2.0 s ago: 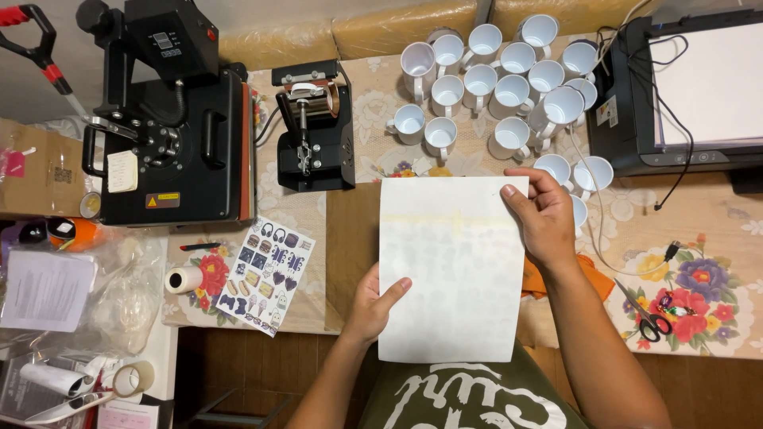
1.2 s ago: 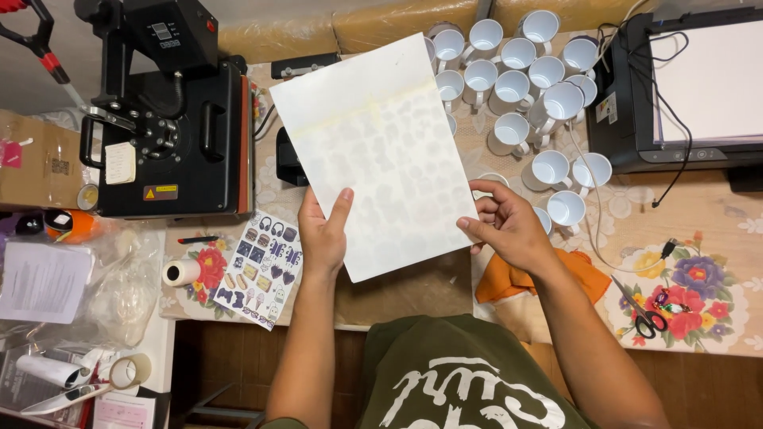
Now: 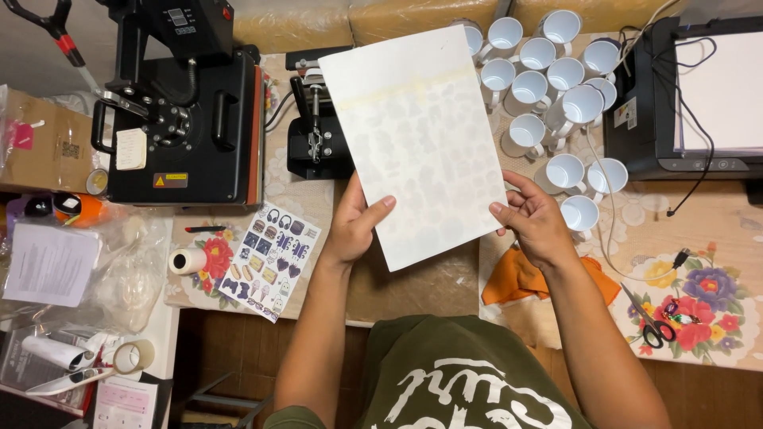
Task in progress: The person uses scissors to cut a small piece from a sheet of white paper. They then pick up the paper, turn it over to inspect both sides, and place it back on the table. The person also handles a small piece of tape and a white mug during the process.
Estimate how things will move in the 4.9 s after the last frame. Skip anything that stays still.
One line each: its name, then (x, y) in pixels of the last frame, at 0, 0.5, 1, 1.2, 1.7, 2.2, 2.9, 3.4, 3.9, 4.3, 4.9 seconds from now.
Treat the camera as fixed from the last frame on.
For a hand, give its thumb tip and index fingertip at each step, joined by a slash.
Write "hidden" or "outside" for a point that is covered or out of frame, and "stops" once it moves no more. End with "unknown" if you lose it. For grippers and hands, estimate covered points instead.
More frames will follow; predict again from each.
white paper sheet with faint print: (417, 145) (422, 147) (419, 164) (419, 164) (430, 190) (442, 207) (450, 224) (445, 231) (450, 231) (448, 239) (446, 236)
left hand: (388, 194)/(382, 152) (407, 198)/(361, 141) (400, 195)/(391, 160) (404, 198)/(393, 167) (393, 192)/(391, 181) (386, 174)/(397, 192) (398, 190)/(401, 204) (399, 193)/(398, 201) (405, 200)/(401, 207) (403, 207)/(399, 215) (400, 209)/(398, 216)
right hand: (493, 208)/(499, 174) (495, 206)/(499, 174) (489, 212)/(494, 180) (489, 213)/(495, 181) (491, 219)/(491, 201) (494, 219)/(498, 216) (497, 221)/(499, 225) (494, 216)/(495, 215) (522, 193)/(515, 187) (525, 187)/(518, 189) (517, 187)/(513, 196)

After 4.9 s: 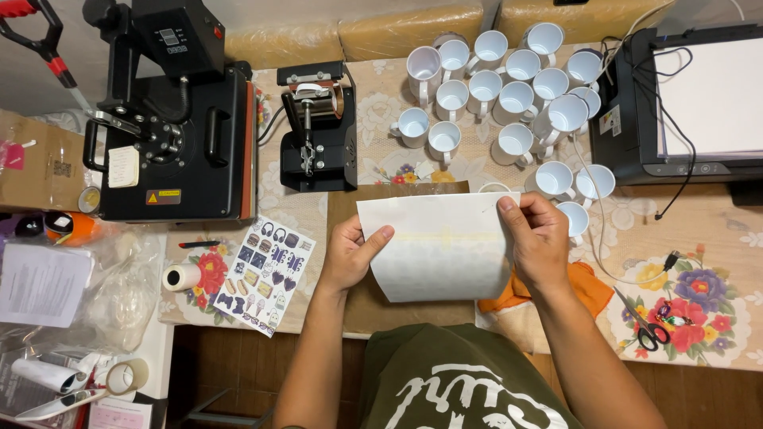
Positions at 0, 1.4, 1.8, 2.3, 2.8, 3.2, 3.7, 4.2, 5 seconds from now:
left hand: (392, 223)/(390, 230) (380, 209)/(381, 206) (377, 210)/(378, 207) (377, 211)/(378, 208) (378, 211)/(378, 210) (384, 215)/(386, 220) (384, 215)/(386, 222) (388, 217)/(389, 223) (392, 212)/(386, 213)
right hand: (507, 197)/(503, 206) (496, 204)/(493, 196) (511, 203)/(496, 180) (509, 209)/(498, 189) (507, 203)/(500, 186) (496, 198)/(506, 181) (498, 194)/(507, 180) (487, 201)/(497, 189) (489, 200)/(499, 204)

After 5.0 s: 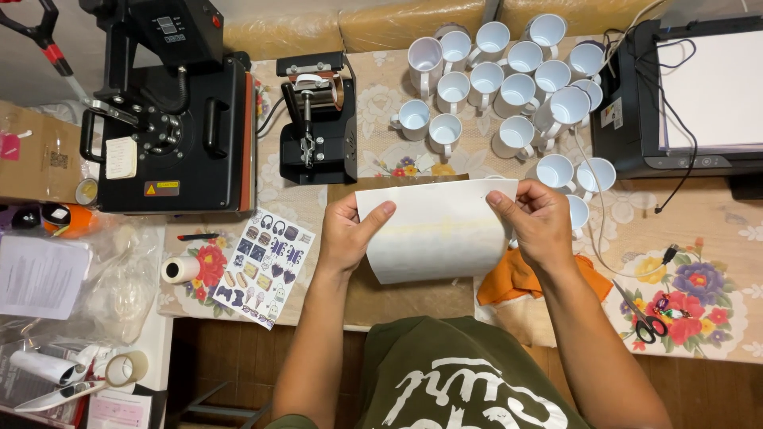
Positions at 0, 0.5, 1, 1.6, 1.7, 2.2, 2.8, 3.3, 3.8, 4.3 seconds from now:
white paper sheet with faint print: (435, 232) (435, 236) (433, 232) (425, 227) (422, 227) (445, 193) (431, 193) (415, 244) (416, 242) (417, 238)
left hand: (393, 202)/(387, 204) (393, 201)/(390, 205) (387, 198)/(385, 202) (361, 184)/(360, 186) (352, 182)/(352, 182) (403, 217)/(390, 177) (383, 213)/(367, 186) (380, 256)/(372, 250) (383, 254)/(377, 252) (386, 250)/(379, 250)
right hand: (490, 191)/(500, 195) (493, 189)/(498, 200) (488, 194)/(493, 201) (460, 241)/(470, 213) (462, 245)/(471, 220) (483, 199)/(498, 179) (459, 213)/(471, 194) (443, 258)/(453, 243) (486, 203)/(485, 196) (486, 207)/(484, 200)

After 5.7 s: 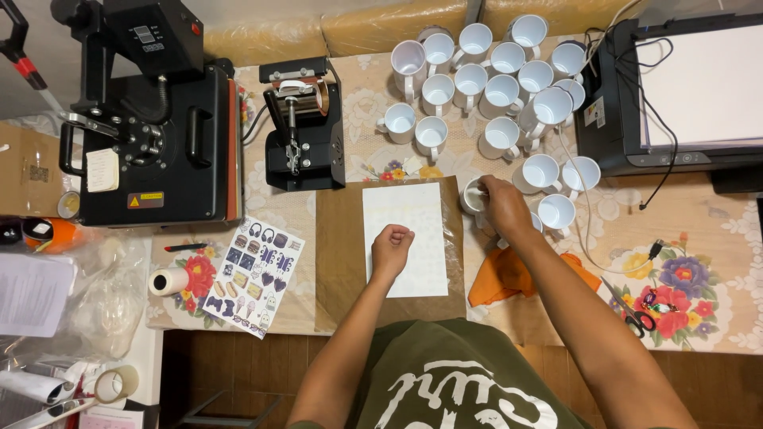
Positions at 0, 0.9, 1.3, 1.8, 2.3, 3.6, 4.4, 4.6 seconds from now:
left hand: (410, 235)/(407, 233) (430, 213)/(432, 209) (425, 215)/(430, 213) (426, 216)/(428, 215) stops
right hand: (484, 197)/(480, 185) (436, 205)/(438, 198) (435, 209)/(439, 202) (434, 213)/(437, 206) (435, 213)/(438, 207) (434, 215)/(432, 214) (434, 218)/(432, 218) (434, 220)/(432, 220)

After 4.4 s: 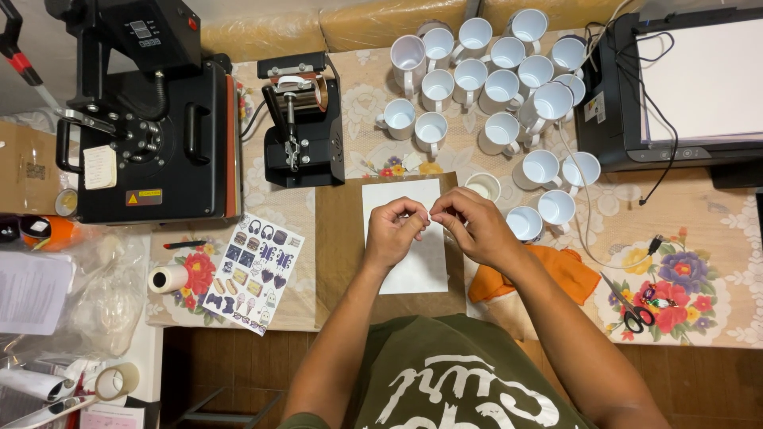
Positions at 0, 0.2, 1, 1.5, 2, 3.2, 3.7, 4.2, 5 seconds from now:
small white strip of tape: (428, 217) (428, 217) (427, 219) (432, 222) (469, 232) hidden hidden hidden (466, 287)
left hand: (425, 214)/(427, 217) (425, 215)/(427, 217) (422, 215)/(424, 216) (428, 222)/(428, 223) (414, 223)/(418, 220) (571, 233)/(567, 234) (561, 220)/(552, 226) (507, 187)/(504, 192) (480, 213)/(485, 211)
right hand: (435, 214)/(434, 215) (435, 216)/(434, 216) (426, 224)/(429, 212) (430, 227)/(434, 218) (480, 232)/(479, 229) (507, 312)/(506, 314) (513, 308)/(512, 309) (510, 315)/(508, 317) (478, 286)/(479, 289)

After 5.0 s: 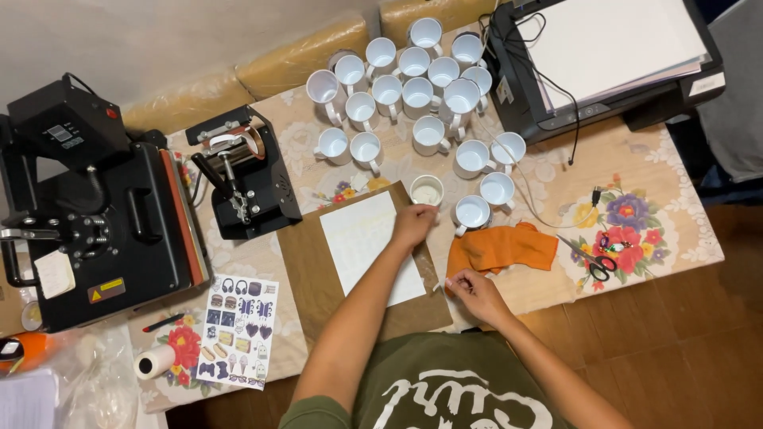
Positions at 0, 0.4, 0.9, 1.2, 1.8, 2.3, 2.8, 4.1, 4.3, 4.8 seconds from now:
white paper sheet with faint print: (371, 251) (373, 252) (372, 252) (372, 254) (356, 248) (334, 266) (332, 258) (348, 260) (350, 262) (349, 266)
small white strip of tape: (438, 286) (427, 270) (398, 248) (399, 249) (395, 218) (396, 189) (403, 199) (404, 186) hidden hidden
left hand: (433, 212)/(437, 209) (341, 241)/(335, 239) (343, 240)/(332, 248) (345, 240)/(337, 245) (329, 239)/(329, 231) (302, 241)/(309, 232) (303, 235)/(312, 230) (305, 236)/(312, 234) stops
right hand: (448, 282)/(451, 284) (433, 270)/(435, 271) (403, 243)/(409, 243) (405, 244)/(409, 245) (409, 211)/(410, 201) (407, 189)/(400, 176) (413, 202)/(402, 192) (411, 208)/(410, 186) (406, 203)/(405, 182) (404, 198)/(405, 178)

